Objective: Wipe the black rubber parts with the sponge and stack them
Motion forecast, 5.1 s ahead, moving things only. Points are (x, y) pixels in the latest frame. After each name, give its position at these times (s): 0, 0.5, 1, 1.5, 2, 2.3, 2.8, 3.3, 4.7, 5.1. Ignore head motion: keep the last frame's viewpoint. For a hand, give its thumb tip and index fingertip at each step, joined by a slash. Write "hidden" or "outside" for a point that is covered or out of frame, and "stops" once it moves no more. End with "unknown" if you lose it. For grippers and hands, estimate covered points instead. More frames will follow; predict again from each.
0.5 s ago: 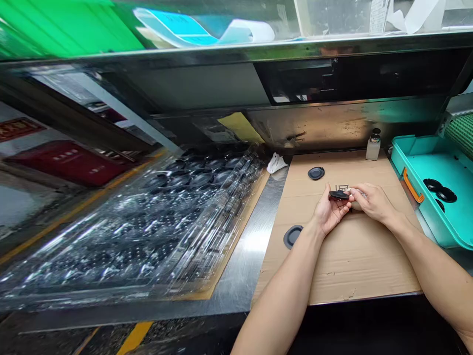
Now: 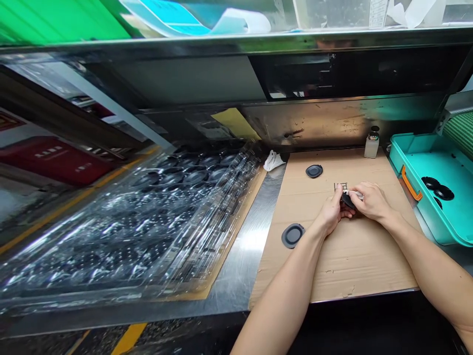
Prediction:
small thin white-tipped tool: (356, 193) (357, 193) (357, 193) (360, 193) (361, 192) (359, 192) (356, 191) (367, 186) (360, 194) (367, 190)
left hand: (342, 183)/(355, 200) (341, 182)/(356, 200) (346, 183)/(357, 204) (350, 185)/(358, 205) (351, 186)/(360, 205) (348, 186)/(357, 204) (346, 186)/(358, 203) (337, 189)/(355, 200) (342, 189)/(356, 201) (350, 189)/(360, 204)
right hand: (351, 193)/(351, 196) (352, 194)/(354, 198) (354, 193)/(354, 198) (355, 194)/(354, 196) (355, 193)/(353, 196) (352, 193)/(353, 195) (350, 189)/(351, 192) (359, 183)/(359, 186) (355, 196)/(353, 201) (357, 196)/(355, 202)

